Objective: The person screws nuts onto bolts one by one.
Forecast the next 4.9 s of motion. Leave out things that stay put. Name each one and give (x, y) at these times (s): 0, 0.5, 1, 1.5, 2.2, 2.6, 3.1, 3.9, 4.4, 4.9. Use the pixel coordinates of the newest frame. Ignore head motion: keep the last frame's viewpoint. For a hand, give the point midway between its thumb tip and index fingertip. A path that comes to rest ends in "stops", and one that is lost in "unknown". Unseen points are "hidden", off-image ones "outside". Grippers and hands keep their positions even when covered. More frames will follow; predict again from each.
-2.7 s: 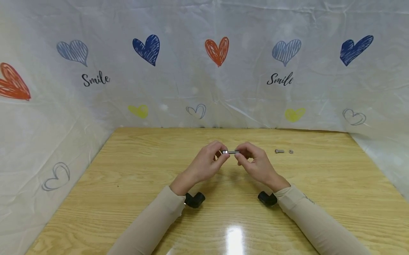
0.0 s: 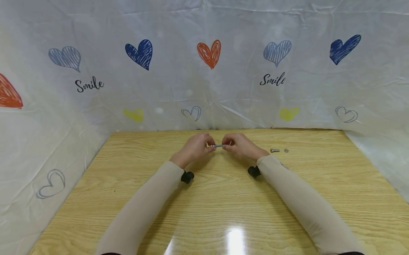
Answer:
left hand: (203, 147) (202, 148) (202, 151) (202, 151) (201, 151) (201, 150) (202, 152) (210, 155) (222, 158) (233, 160)
right hand: (210, 146) (209, 147) (209, 150) (209, 151) (210, 151) (210, 149) (213, 149) (222, 153) (230, 157) (240, 158)

